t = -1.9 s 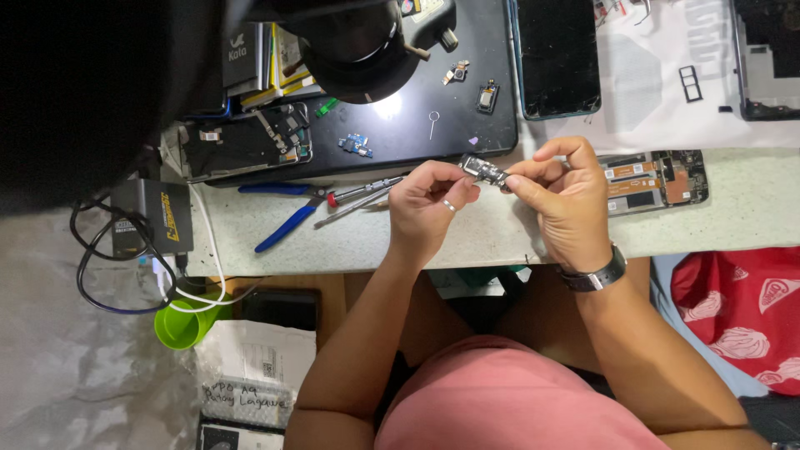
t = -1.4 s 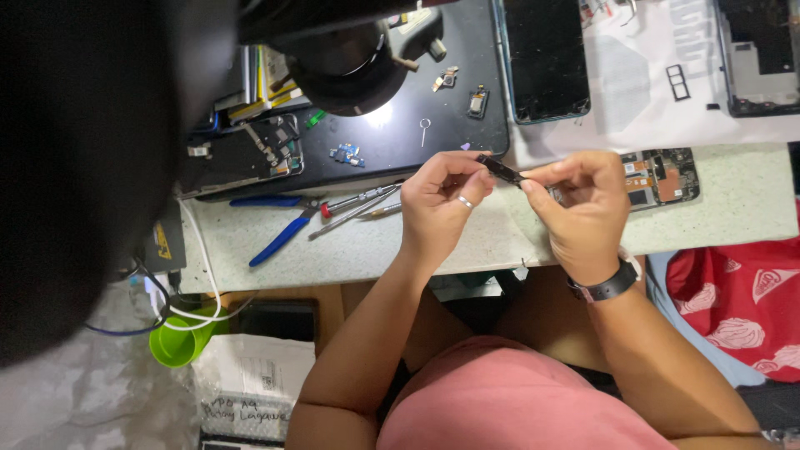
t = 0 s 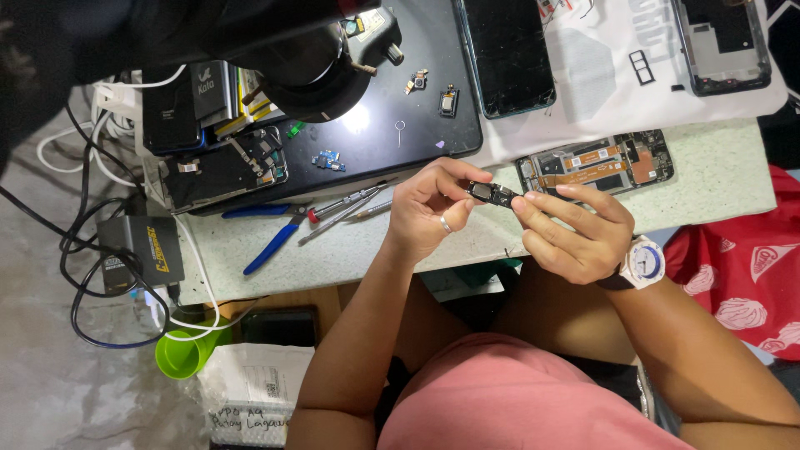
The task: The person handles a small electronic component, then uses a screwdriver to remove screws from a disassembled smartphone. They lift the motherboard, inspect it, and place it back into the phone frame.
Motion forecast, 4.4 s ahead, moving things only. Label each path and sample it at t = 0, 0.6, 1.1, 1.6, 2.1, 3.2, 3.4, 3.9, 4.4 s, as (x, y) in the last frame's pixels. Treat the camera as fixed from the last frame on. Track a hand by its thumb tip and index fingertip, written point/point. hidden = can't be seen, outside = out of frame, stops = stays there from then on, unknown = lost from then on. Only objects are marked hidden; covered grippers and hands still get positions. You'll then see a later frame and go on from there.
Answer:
small black speaker and circuit board module: (494, 194) (489, 175) (495, 172) (518, 167) (528, 175) stops
left hand: (471, 202)/(462, 203) (463, 186)/(461, 182) (468, 179)/(469, 175) (507, 171)/(504, 166) (520, 178)/(513, 176) (499, 174)/(504, 165) (507, 185)/(509, 174) (503, 183)/(509, 176) (503, 184)/(508, 181)
right hand: (527, 227)/(533, 232) (513, 186)/(546, 169) (520, 180)/(548, 167) (542, 180)/(569, 161) (543, 179)/(541, 168) (533, 176)/(531, 170) (535, 175)/(533, 171) (537, 176)/(538, 170) (540, 176)/(545, 169)

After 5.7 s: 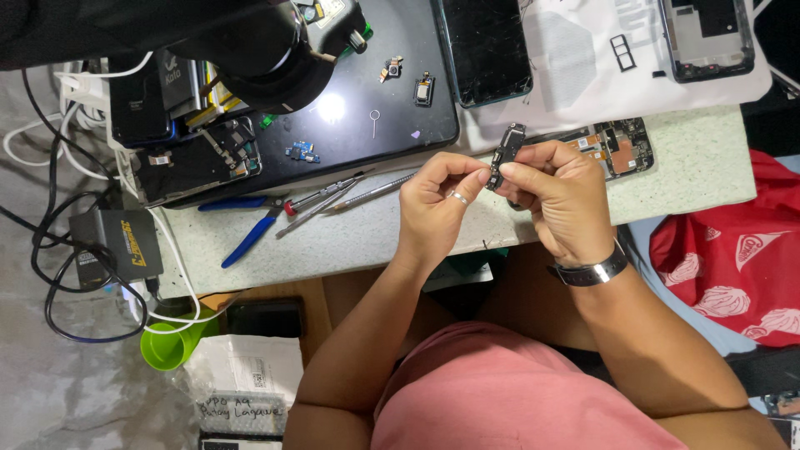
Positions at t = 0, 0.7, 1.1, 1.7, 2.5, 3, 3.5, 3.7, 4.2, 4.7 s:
small black speaker and circuit board module: (505, 155) (504, 157) (506, 156) (509, 155) (505, 166) (498, 170) stops
right hand: (512, 166)/(522, 156) (513, 166)/(519, 159) (515, 166)/(519, 156) (510, 169)/(518, 154) (505, 184)/(521, 175) stops

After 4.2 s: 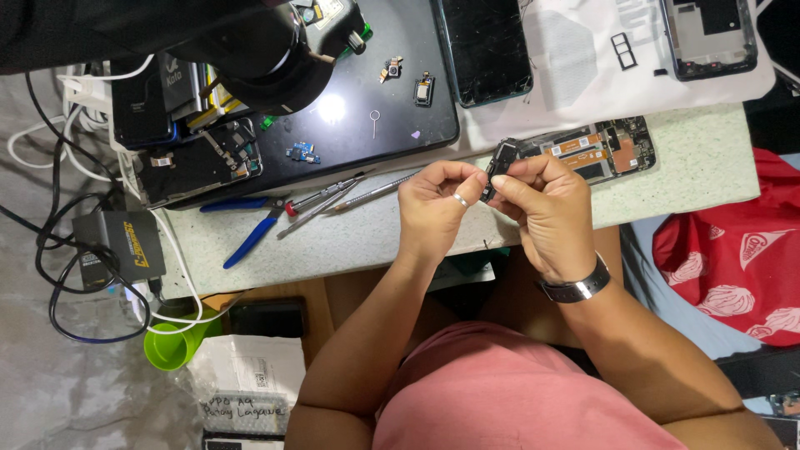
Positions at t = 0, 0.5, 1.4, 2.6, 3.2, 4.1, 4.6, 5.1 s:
small black speaker and circuit board module: (498, 169) (499, 169) (497, 167) (537, 159) (684, 137) (688, 138) (601, 142) (437, 194)
left hand: (477, 177)/(478, 172) (478, 178)/(475, 169) (479, 178)/(479, 170) (519, 176)/(511, 174) (507, 187)/(504, 177) outside (590, 165)/(596, 121) (429, 206)/(423, 180)
right hand: (505, 180)/(515, 172) (505, 178)/(516, 172) (503, 175)/(516, 169) (536, 173)/(548, 167) (680, 145)/(701, 140) (683, 148)/(709, 146) (603, 171)/(613, 164) (451, 207)/(450, 190)

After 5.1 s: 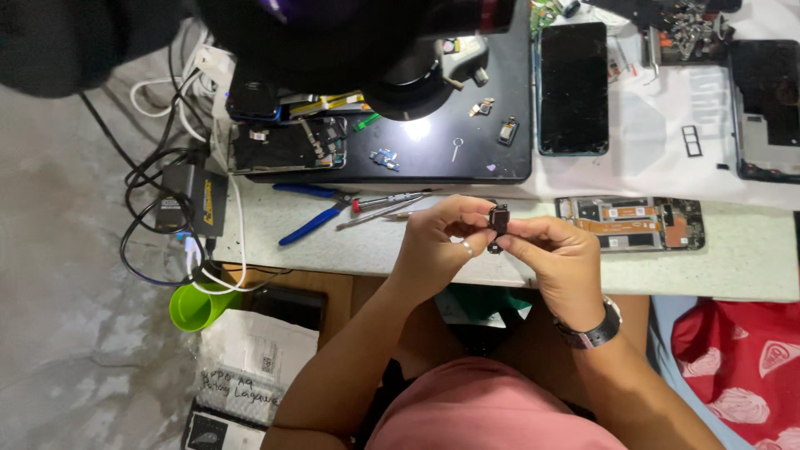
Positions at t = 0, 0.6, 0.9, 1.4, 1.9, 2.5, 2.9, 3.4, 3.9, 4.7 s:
small black speaker and circuit board module: (498, 228) (462, 205) (426, 155) (425, 145) (418, 144) (418, 148) (418, 148) (418, 148) (418, 141) (415, 151)
left hand: (490, 235)/(491, 211) (461, 210)/(460, 187) (425, 156)/(421, 133) (421, 136)/(417, 135) (415, 127)/(409, 124) (392, 166)/(386, 157) (397, 166)/(399, 152) (388, 166)/(390, 157) (421, 173)/(422, 152) (449, 211)/(454, 200)
right hand: (506, 242)/(509, 227) (499, 235)/(498, 218) (525, 231)/(527, 225) (518, 240)/(522, 234) (516, 239)/(520, 233) (518, 240)/(530, 254) (521, 239)/(533, 255) (522, 240)/(529, 255) (523, 241)/(532, 256) (659, 232)/(675, 221)

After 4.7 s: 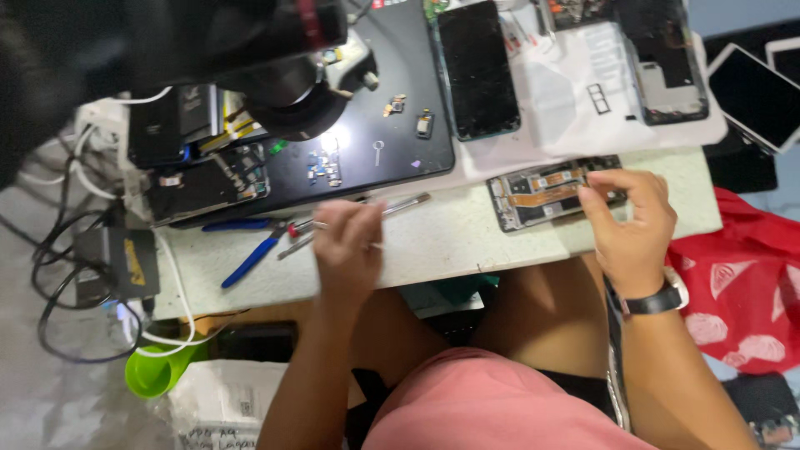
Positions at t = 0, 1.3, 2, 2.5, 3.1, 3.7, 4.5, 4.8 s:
open smartphone frame with orange flex cables: (556, 193) (490, 217) (491, 216) (492, 217) (486, 216) (481, 222) stops
left hand: (380, 215)/(380, 204) (437, 260)/(436, 245) (458, 258)/(454, 228) (461, 255)/(452, 223) (454, 257)/(447, 226) (360, 213)/(350, 224) (321, 237)/(325, 227) (324, 233)/(326, 229)
right hand: (585, 192)/(598, 178) (537, 238)/(536, 185) (540, 237)/(552, 178) (540, 235)/(539, 177) (535, 241)/(533, 179) (536, 235)/(531, 199) (552, 195)/(559, 190) (551, 197)/(558, 197)

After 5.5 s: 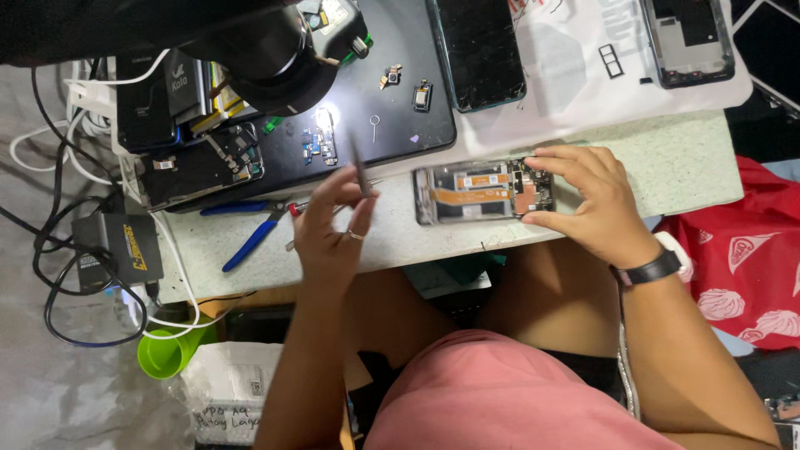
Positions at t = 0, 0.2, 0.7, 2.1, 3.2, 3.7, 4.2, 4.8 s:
silver metal pry knife: (359, 169) (394, 218) (469, 266) (493, 276) stops
left hand: (373, 203)/(358, 180) (441, 211)/(430, 207) (494, 235)/(485, 237) (506, 241)/(496, 256) (502, 242)/(498, 245) (504, 244)/(498, 259) (501, 237)/(497, 242) (503, 235)/(498, 236)
right hand: (527, 219)/(531, 164) (518, 220)/(528, 164) (518, 220)/(525, 170) (517, 221)/(525, 172) (517, 220)/(523, 178) (516, 220)/(520, 180) (515, 219)/(523, 177) (514, 222)/(510, 193)

